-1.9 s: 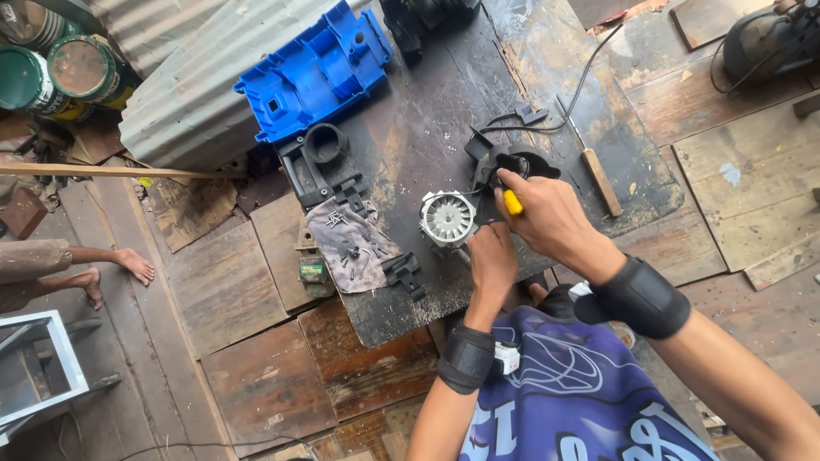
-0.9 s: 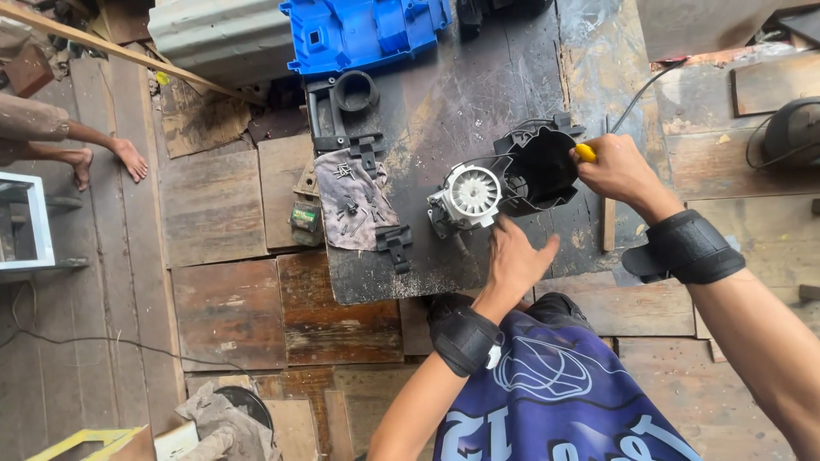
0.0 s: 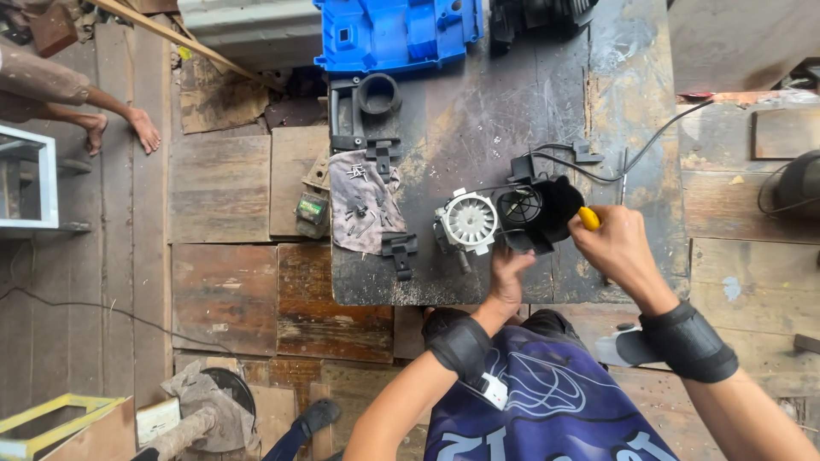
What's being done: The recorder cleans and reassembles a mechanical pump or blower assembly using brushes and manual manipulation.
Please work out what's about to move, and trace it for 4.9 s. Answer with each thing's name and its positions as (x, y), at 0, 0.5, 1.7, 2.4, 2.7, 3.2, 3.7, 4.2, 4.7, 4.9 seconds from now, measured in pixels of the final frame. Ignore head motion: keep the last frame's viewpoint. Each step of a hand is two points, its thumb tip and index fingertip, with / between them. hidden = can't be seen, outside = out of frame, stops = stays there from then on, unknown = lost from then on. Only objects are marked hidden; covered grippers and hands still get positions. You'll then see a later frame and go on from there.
paintbrush with blue and yellow handle: (586, 218) (595, 225) (524, 210) (576, 199) (578, 205) (545, 214) (532, 199) (547, 196) (539, 195) (551, 188)
black plastic motor housing with grille and wires: (538, 213) (547, 210) (543, 202) (546, 194) (543, 212) (548, 198) (549, 196) (535, 204) (535, 195) (530, 200)
left hand: (536, 258)/(530, 234) (518, 245)/(520, 241) (521, 245)/(519, 218) (533, 244)/(528, 233) (526, 247)/(528, 234) (526, 242)/(523, 217) (532, 243)/(529, 216) (528, 244)/(523, 229) (526, 239)/(526, 214) (517, 242)/(517, 212)
right hand: (577, 217)/(585, 223) (580, 215)/(592, 232) (513, 194)/(528, 214) (592, 174)/(573, 197) (572, 184)/(566, 203) (531, 205)/(542, 202) (527, 197)/(542, 200) (529, 197)/(538, 193) (528, 193)/(535, 189) (529, 190)/(537, 190)

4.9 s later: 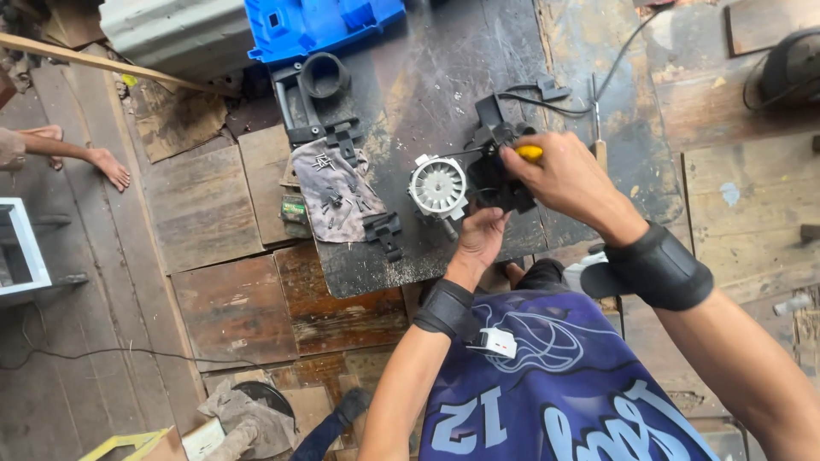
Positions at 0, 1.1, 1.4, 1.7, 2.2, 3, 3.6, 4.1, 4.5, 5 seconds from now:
paintbrush with blue and yellow handle: (520, 154) (520, 170) (521, 170) (595, 185) (498, 186) (521, 179) (528, 189) (513, 168) (512, 180) (522, 174)
black plastic motor housing with grille and wires: (505, 166) (493, 170) (491, 176) (509, 167) (518, 159) (519, 156) (522, 157) (509, 153) stops
left hand: (500, 213)/(494, 181) (488, 214)/(484, 199) (492, 213)/(488, 192) (499, 208)/(494, 207) (516, 207)/(516, 198) (517, 204)/(518, 197) (520, 201)/(528, 193) (516, 199)/(519, 193) (509, 195)/(507, 189) (504, 195)/(504, 190)
right hand: (497, 160)/(506, 158) (503, 160)/(512, 165) (516, 157)/(506, 166) (611, 176)/(587, 169) (497, 189)/(507, 175) (522, 216)/(514, 186) (541, 212)/(535, 187) (529, 200)/(515, 174) (511, 203)/(513, 183) (518, 184)/(522, 161)

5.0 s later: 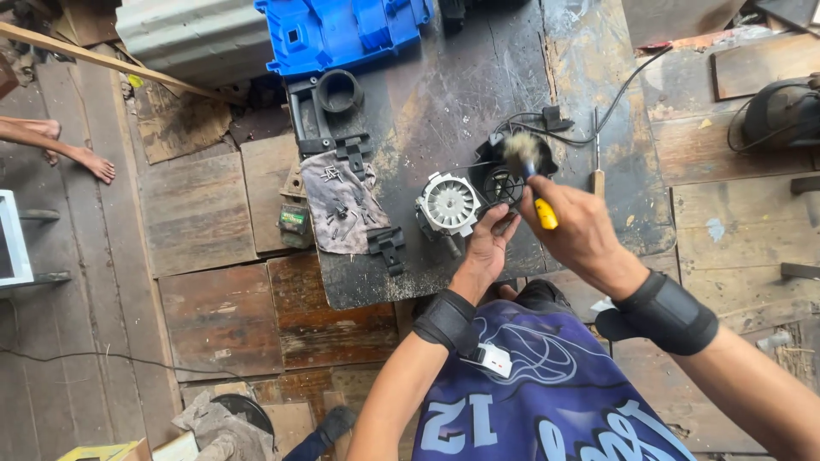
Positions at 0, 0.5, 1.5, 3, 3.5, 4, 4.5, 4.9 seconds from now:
paintbrush with blue and yellow handle: (533, 182) (535, 157) (565, 151) (571, 192) (602, 180) hidden hidden hidden
black plastic motor housing with grille and wires: (512, 170) (509, 169) (523, 168) (527, 179) (531, 194) (557, 183) (510, 196) (498, 199)
metal pump motor with white fan: (450, 205) (450, 205) (450, 205) (450, 205) (450, 205) (469, 211) (438, 211) (401, 205)
left hand: (505, 208)/(505, 204) (506, 207)/(505, 205) (517, 205)/(523, 199) (517, 217)/(516, 211) (521, 228)/(523, 216) (472, 253)/(432, 214) (486, 252)/(466, 191) (485, 253)/(466, 184)
right hand: (526, 193)/(532, 172) (531, 180)/(537, 158) (553, 166)/(561, 153) (572, 176)/(578, 188) (556, 158)/(526, 189) (594, 147)/(587, 148) (503, 212)/(569, 186) (500, 226)/(553, 189)

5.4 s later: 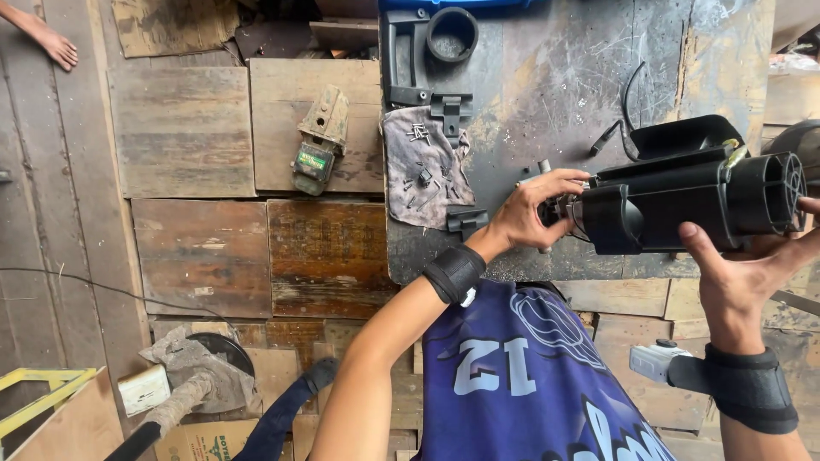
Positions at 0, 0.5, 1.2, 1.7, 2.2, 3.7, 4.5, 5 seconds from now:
black plastic motor housing with grille and wires: (685, 202) (724, 191) (743, 226) (679, 208) (663, 214) (610, 205) (620, 215) (645, 205)
metal pump motor with white fan: (560, 205) (606, 201) (606, 201) (606, 201) (606, 201) hidden (579, 185) (577, 183)
left hand: (575, 229)/(584, 193) (566, 192)/(571, 185) (567, 194)/(573, 184) (563, 201)/(584, 190) (555, 189)/(569, 184) (542, 180)/(550, 168) (547, 192)/(552, 168) (638, 246)/(651, 175)
right hand: (685, 236)/(782, 209) (761, 204)/(790, 176) outside/(800, 190) (670, 247)/(786, 237) (627, 260)/(741, 240) (590, 239)/(672, 208) (600, 249)/(665, 207) (656, 240)/(664, 201)

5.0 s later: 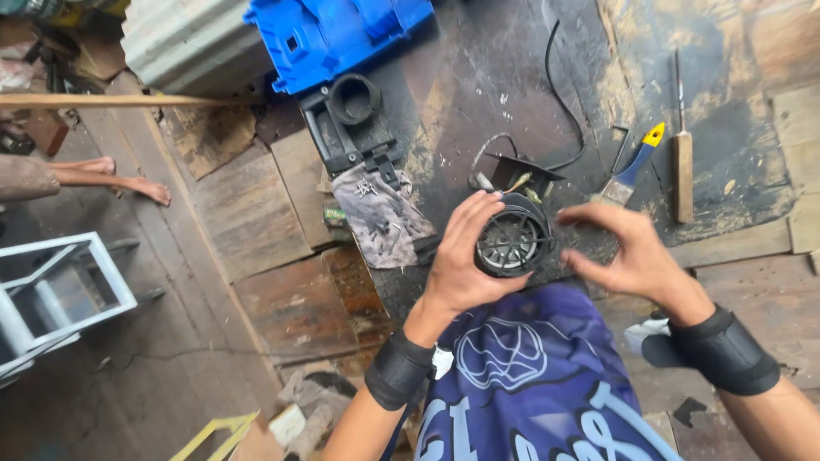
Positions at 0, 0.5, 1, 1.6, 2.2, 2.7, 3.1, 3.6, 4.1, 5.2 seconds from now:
black plastic motor housing with grille and wires: (515, 233) (513, 233) (504, 236) (502, 246) (489, 272) (527, 288) (560, 270) (564, 281) (548, 267) (535, 326)
metal pump motor with white fan: (452, 225) (464, 216) (475, 209) stops
left hand: (527, 273)/(503, 207) (528, 271)/(502, 202) (524, 270)/(490, 206) (528, 291)/(489, 217) (499, 320)/(466, 240) (536, 374)/(507, 287) (575, 346)/(564, 265) (587, 358)/(582, 269) (556, 333)/(561, 239) (487, 289)/(454, 219)
right hand: (570, 252)/(570, 208) (541, 272)/(536, 195) (553, 257)/(543, 210) (580, 215)/(567, 212) (546, 236)/(528, 219) (545, 290)/(527, 244) (568, 287)/(555, 260) (577, 271)/(556, 241) (573, 273)/(555, 239) (579, 289)/(562, 264)

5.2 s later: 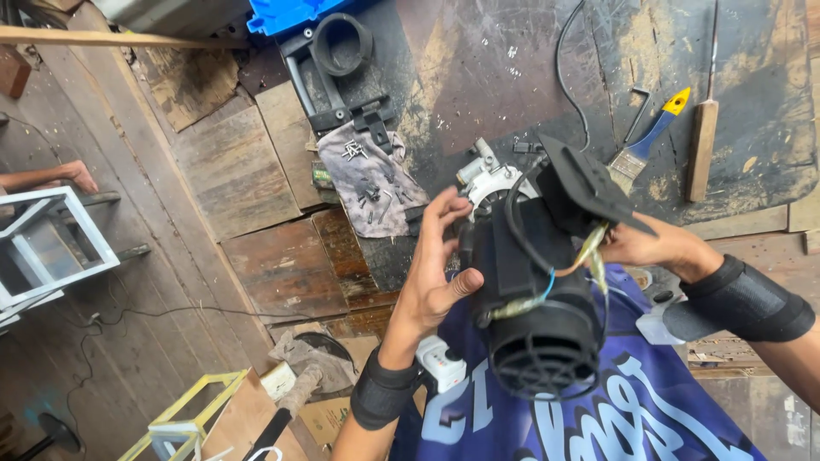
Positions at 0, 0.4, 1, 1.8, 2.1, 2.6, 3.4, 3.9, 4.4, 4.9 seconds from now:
black plastic motor housing with grille and wires: (536, 288) (544, 264) (540, 276) (550, 206) (554, 201) (543, 186) (574, 225) (567, 235) (581, 222) (587, 218)
left hand: (477, 274)/(448, 184) (465, 247)/(471, 221) (468, 267)/(459, 224) (475, 199)/(478, 176) (470, 200)/(471, 179) (464, 189)/(468, 182) (479, 204)/(473, 188) (473, 205)/(468, 186) (480, 194)/(479, 181) (482, 194)/(471, 187)
right hand: (587, 252)/(571, 224) (583, 237)/(557, 215) (579, 241)/(568, 223) (593, 186)/(564, 153) (588, 172)/(570, 142) (574, 172)/(549, 149) (615, 195)/(607, 189) (609, 199)/(603, 197) (622, 191)/(610, 183) (624, 184)/(618, 188)

